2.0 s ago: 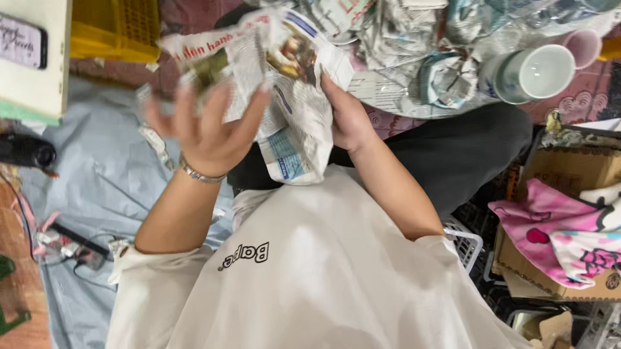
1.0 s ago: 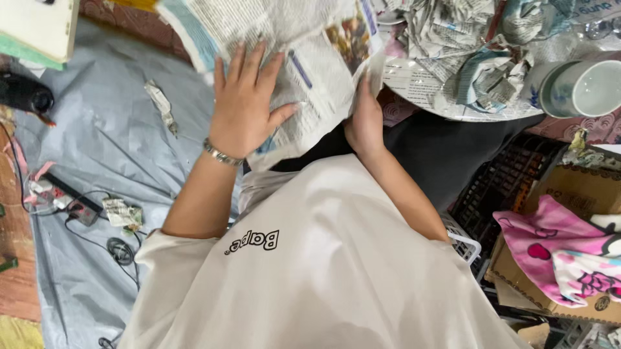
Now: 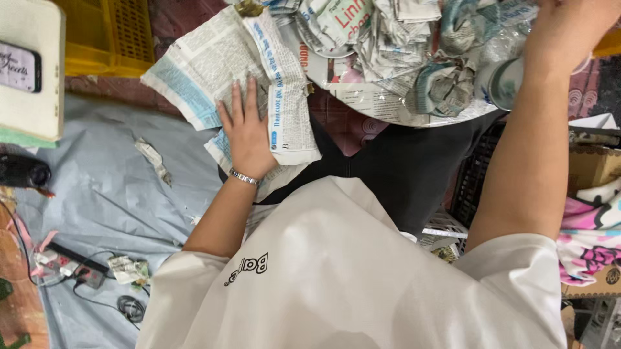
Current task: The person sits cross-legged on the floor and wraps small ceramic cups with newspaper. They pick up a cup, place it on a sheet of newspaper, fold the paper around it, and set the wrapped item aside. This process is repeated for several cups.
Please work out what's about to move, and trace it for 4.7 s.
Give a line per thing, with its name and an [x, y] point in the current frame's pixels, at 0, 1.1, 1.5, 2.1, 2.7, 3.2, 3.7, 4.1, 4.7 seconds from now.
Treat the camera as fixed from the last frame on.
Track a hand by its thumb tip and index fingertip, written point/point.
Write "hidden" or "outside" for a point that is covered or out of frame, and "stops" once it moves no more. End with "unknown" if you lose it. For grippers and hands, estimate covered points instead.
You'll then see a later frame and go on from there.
newspaper sheet: [243, 82] [242, 100] [251, 88] [275, 110] [278, 116] [265, 108] [258, 106] [251, 106] [258, 102]
small blue and white ceramic cup: hidden [275, 100] [275, 118] [271, 125] [271, 122] [269, 120] hidden hidden hidden
left hand: [290, 125]/[278, 101] [287, 150]/[273, 141] [295, 146]/[268, 113] [293, 130]/[261, 91] [287, 128]/[263, 93] [283, 143]/[254, 96] [280, 146]/[257, 105] [269, 156]/[237, 106] [283, 148]/[270, 126]
right hand: outside [288, 132]/[284, 120] [306, 142]/[308, 108] [350, 123]/[333, 122] [311, 150]/[301, 136] [284, 147]/[289, 131] [285, 138]/[285, 105] [283, 136]/[280, 129] [290, 131]/[289, 106]

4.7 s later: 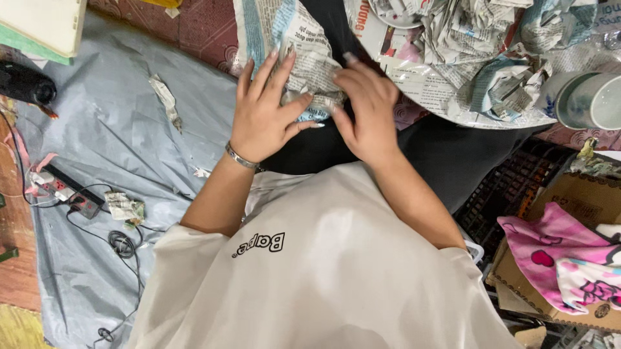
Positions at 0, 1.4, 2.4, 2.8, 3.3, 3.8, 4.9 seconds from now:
newspaper sheet: [303, 66] [316, 64] [306, 59] [321, 86] [316, 91] [310, 100] [298, 91]
left hand: [317, 124]/[308, 96] [282, 113]/[302, 52] [280, 59]/[273, 17] [318, 86]/[331, 79] [300, 85]/[330, 59] [297, 84]/[328, 71] [273, 79]/[307, 54]
right hand: [330, 107]/[337, 79] [315, 116]/[315, 105] [319, 118]/[309, 97] [324, 120]/[317, 108] [313, 114]/[342, 88] [315, 125]/[316, 96] [296, 132]/[302, 108]

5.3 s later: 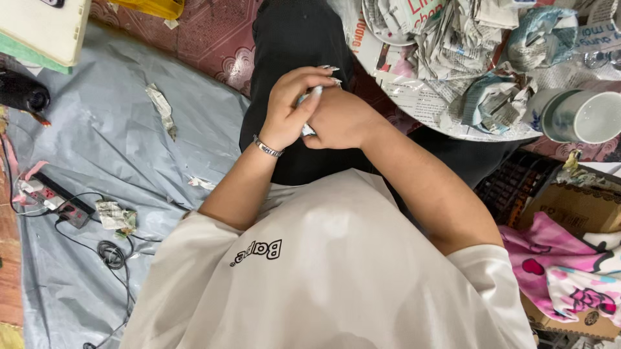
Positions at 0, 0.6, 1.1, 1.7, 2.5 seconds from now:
newspaper sheet: [307, 109] [307, 102] [311, 101] [320, 99] [407, 130]
left hand: [318, 91]/[328, 83] [323, 92]/[327, 72] [329, 85]/[331, 77] [315, 78]/[284, 28] [427, 161]/[440, 108]
right hand: [313, 139]/[313, 124] [307, 131]/[304, 117] [307, 134]/[304, 115] [302, 127]/[317, 60] [431, 110]/[407, 88]

